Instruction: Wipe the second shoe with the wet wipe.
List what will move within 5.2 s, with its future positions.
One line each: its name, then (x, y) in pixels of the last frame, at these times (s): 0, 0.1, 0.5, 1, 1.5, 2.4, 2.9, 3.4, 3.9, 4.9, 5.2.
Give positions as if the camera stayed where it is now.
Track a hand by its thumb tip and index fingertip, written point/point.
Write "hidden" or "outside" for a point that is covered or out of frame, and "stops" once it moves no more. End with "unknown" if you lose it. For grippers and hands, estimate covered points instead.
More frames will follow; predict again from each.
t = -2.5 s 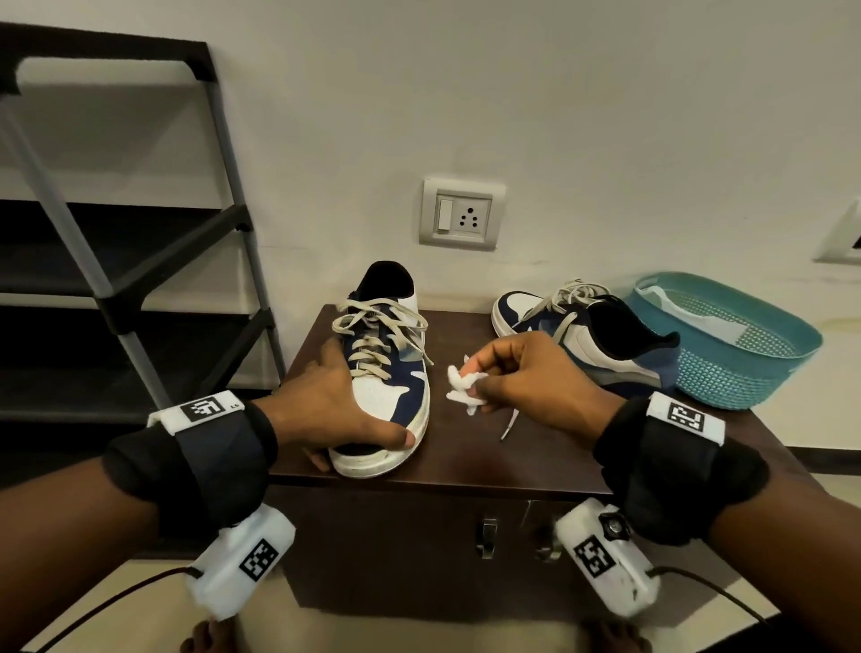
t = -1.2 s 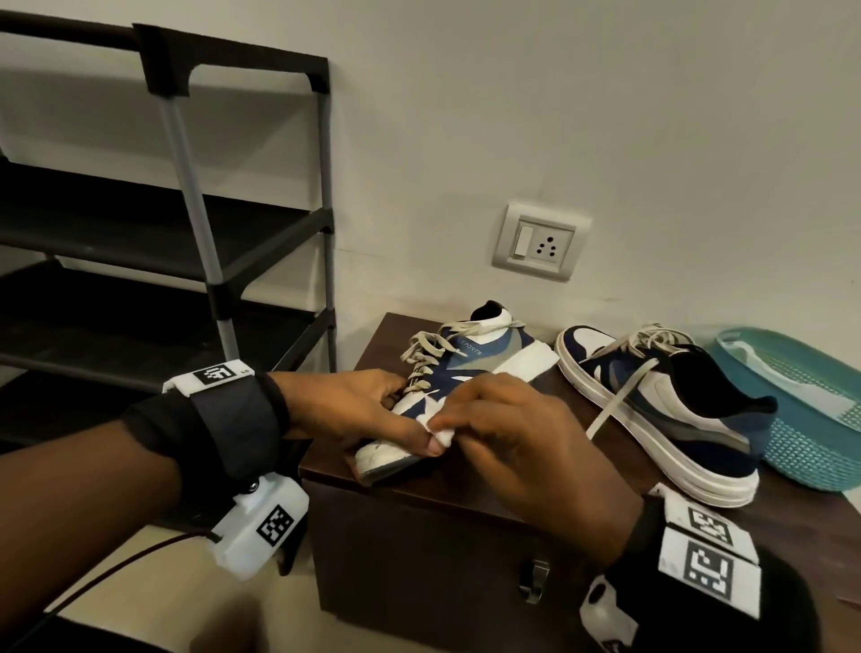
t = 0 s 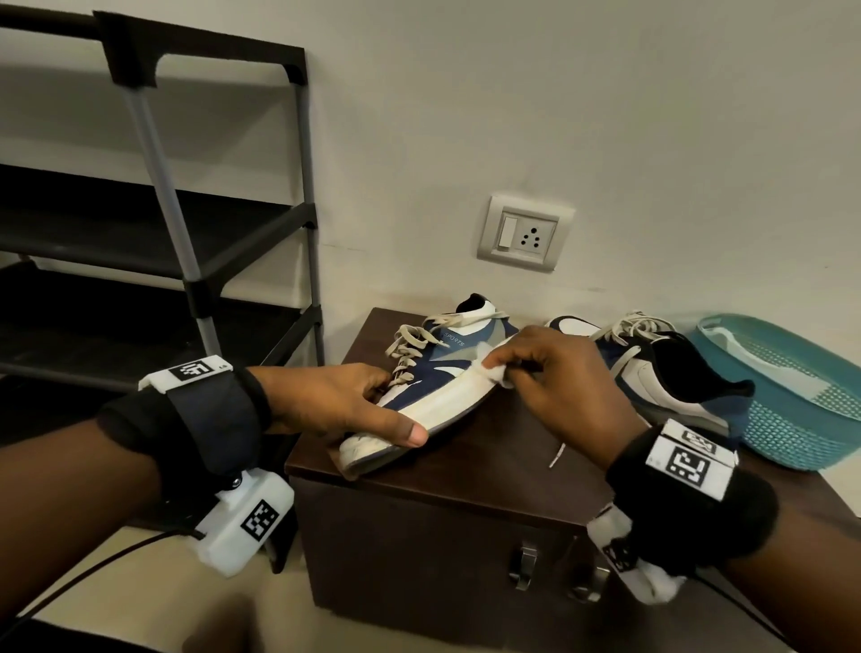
crumpled white wet wipe: (490, 365) (511, 360) (453, 409) (439, 418) (458, 386) (489, 377) (499, 359) (478, 362) (469, 365) (534, 331) (525, 332)
right hand: (512, 370)/(484, 364) (530, 360)/(504, 353) (476, 409)/(445, 400) (463, 420)/(429, 412) (481, 391)/(448, 383) (507, 378)/(477, 367) (519, 362)/(491, 356) (503, 368)/(472, 360) (486, 363)/(460, 356) (546, 325)/(533, 325) (546, 337)/(519, 334)

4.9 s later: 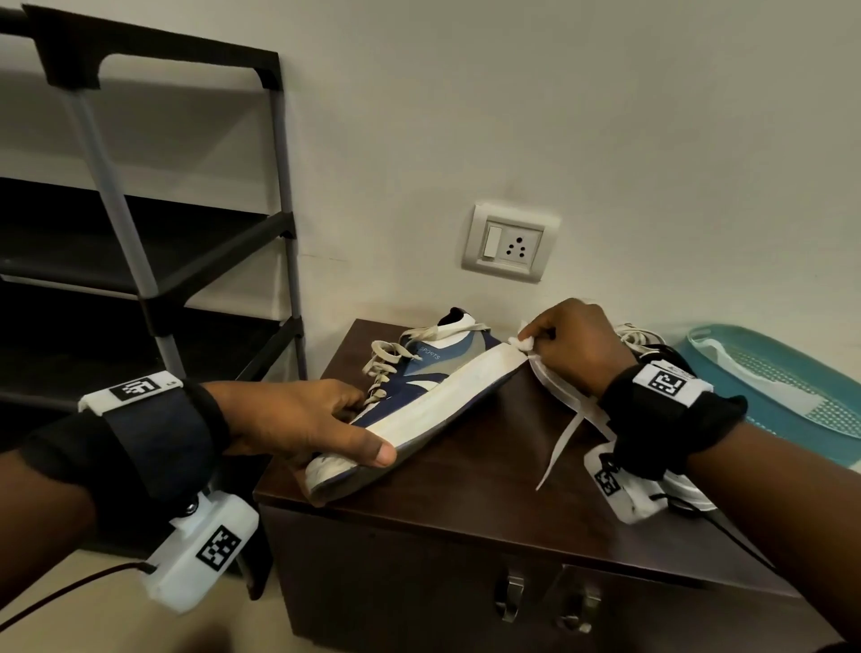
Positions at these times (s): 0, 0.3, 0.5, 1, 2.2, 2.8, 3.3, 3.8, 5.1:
crumpled white wet wipe: (521, 345) (511, 345) (521, 346) (525, 349) (446, 388) (492, 353) (522, 338) (474, 347) (425, 374)
left hand: (386, 460)/(383, 434) (394, 464)/(386, 433) (386, 459)/(385, 432) (388, 458)/(385, 433) (420, 457)/(399, 423) (418, 457)/(391, 425) (414, 462)/(383, 423) (410, 467)/(383, 425) (422, 481)/(406, 430)
right hand: (532, 338)/(519, 338) (533, 351)/(505, 348) (543, 346)/(515, 350) (542, 356)/(518, 347) (475, 396)/(442, 390) (501, 350)/(489, 360) (540, 340)/(518, 338) (495, 354)/(471, 349) (450, 382)/(421, 389)

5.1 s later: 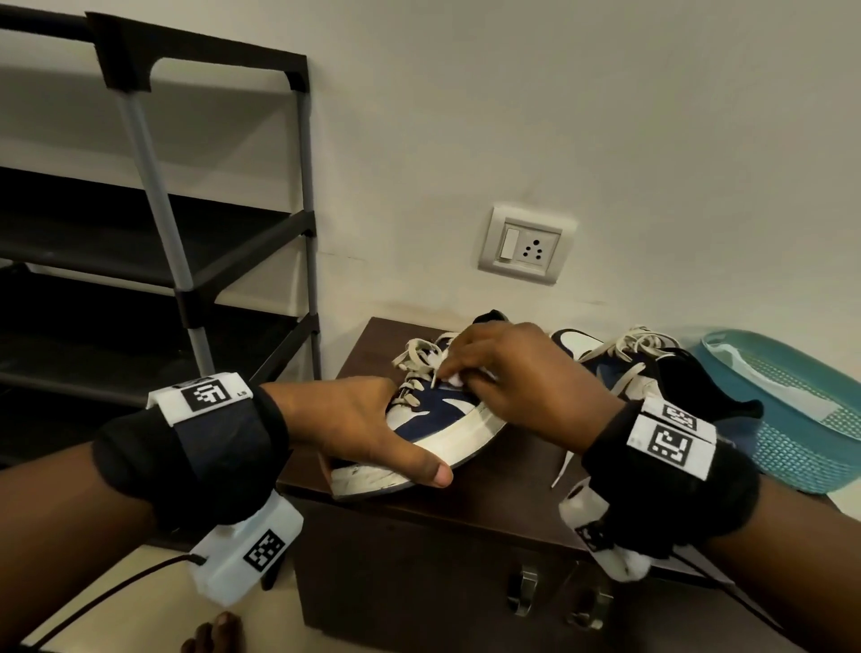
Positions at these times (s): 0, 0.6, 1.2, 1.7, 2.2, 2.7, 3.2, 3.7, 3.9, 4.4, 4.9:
crumpled white wet wipe: (445, 370) (515, 314) (489, 341) (502, 338) (469, 350) (444, 375) (465, 374) (527, 342) (507, 359) (471, 379) (487, 377)
right hand: (470, 379)/(442, 385) (533, 313)/(512, 312) (513, 346)/(486, 342) (518, 346)/(498, 338) (488, 361)/(462, 358) (469, 386)/(443, 387) (488, 384)/(466, 382) (540, 345)/(525, 339) (518, 355)/(501, 350) (487, 383)/(464, 380) (510, 377)/(486, 378)

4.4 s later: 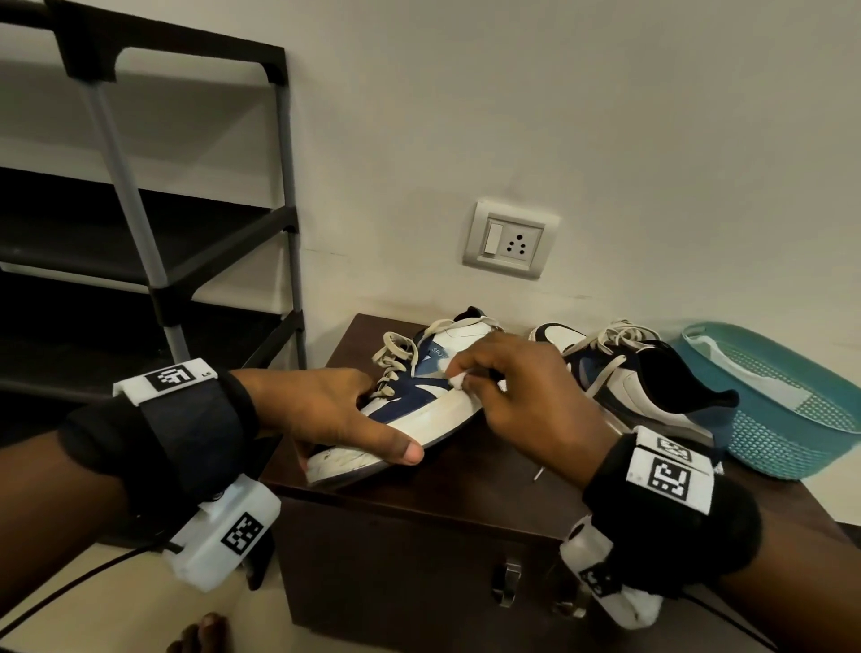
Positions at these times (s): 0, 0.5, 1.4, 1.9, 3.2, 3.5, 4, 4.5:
crumpled white wet wipe: (452, 373) (469, 371) (490, 352) (494, 354) (524, 346) (511, 380) (531, 362) (539, 362)
right hand: (469, 377)/(445, 375) (491, 371)/(468, 372) (504, 345)/(480, 346) (515, 351)/(490, 351) (539, 346)/(516, 349) (521, 371)/(505, 373) (544, 359)/(523, 354) (549, 363)/(533, 364)

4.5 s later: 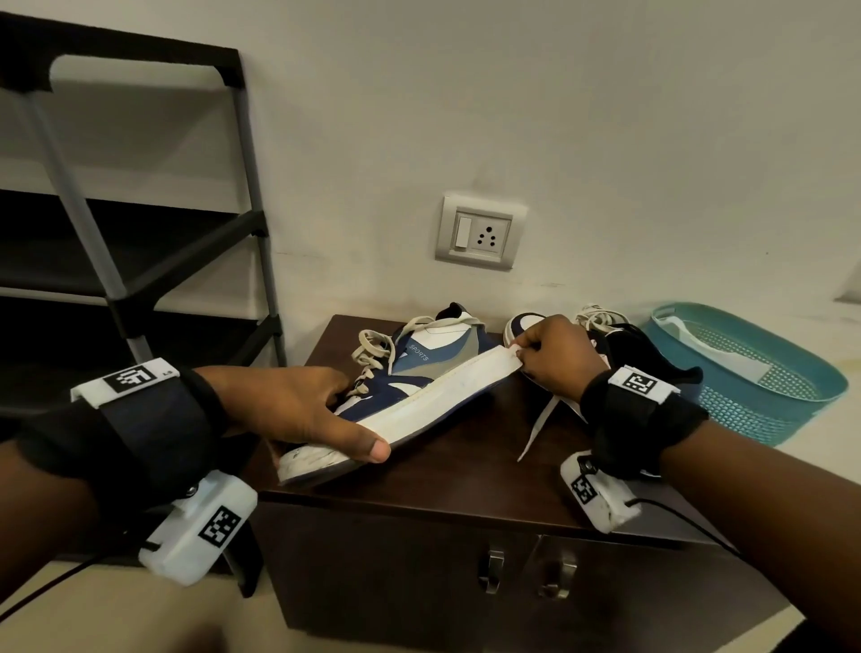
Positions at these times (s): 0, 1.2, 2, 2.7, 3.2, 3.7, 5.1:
navy and white sneaker: (400, 389) (399, 389) (393, 404) (407, 421) (406, 418) (407, 436) (391, 417)
crumpled white wet wipe: (514, 351) (477, 366) (518, 356) (559, 344) (577, 353) (559, 347) (478, 359)
left hand: (385, 454)/(378, 423) (385, 452)/(378, 423) (353, 493)/(361, 364) (472, 407)/(470, 360) (415, 326)/(415, 310) (445, 417)/(449, 407) (433, 360)/(441, 370)
right hand: (523, 352)/(509, 354) (490, 359)/(465, 357) (516, 344)/(512, 341) (550, 329)/(548, 329) (570, 338)/(565, 333) (555, 336)/(548, 332) (486, 373)/(473, 360)

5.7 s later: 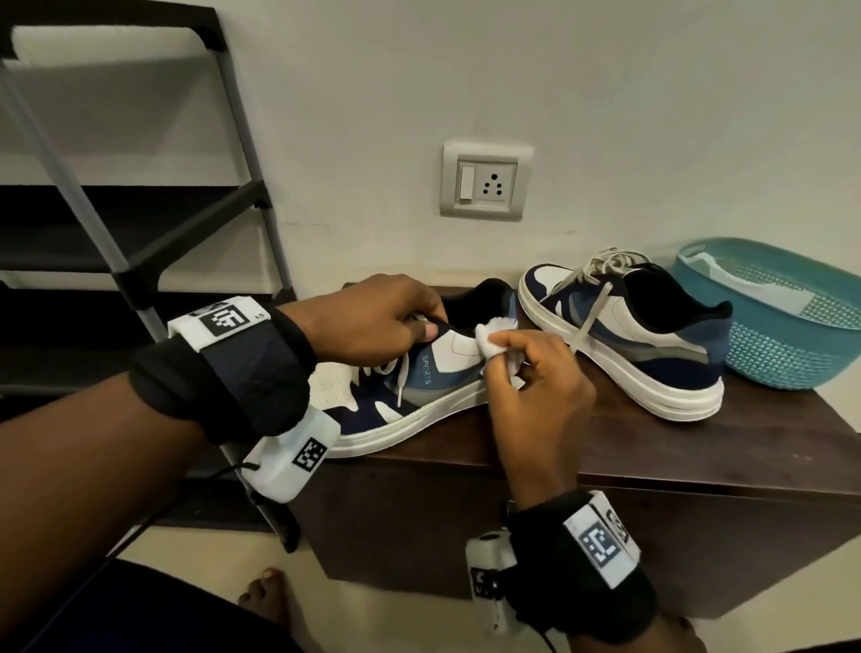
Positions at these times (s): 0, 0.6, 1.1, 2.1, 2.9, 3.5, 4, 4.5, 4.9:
navy and white sneaker: (400, 378) (398, 378) (400, 378) (386, 381) (384, 380) (391, 377) (418, 369) (439, 375) (417, 371)
crumpled white wet wipe: (492, 337) (512, 345) (533, 331) (436, 382) (425, 341) (511, 365) (549, 355) (567, 342) (509, 356)
left hand: (435, 326)/(448, 339) (428, 327)/(446, 338) (426, 330)/(449, 341) (417, 327)/(437, 339) (417, 323)/(433, 336) (421, 324)/(441, 328) (460, 302)/(490, 281) (511, 355)/(504, 343) (490, 371)/(500, 350)
right hand: (496, 353)/(494, 339) (510, 354)/(505, 340) (537, 334)/(533, 324) (441, 382)/(429, 365) (430, 361)/(418, 346) (512, 373)/(507, 356) (547, 362)/(552, 345) (566, 350)/(576, 332) (503, 370)/(499, 348)

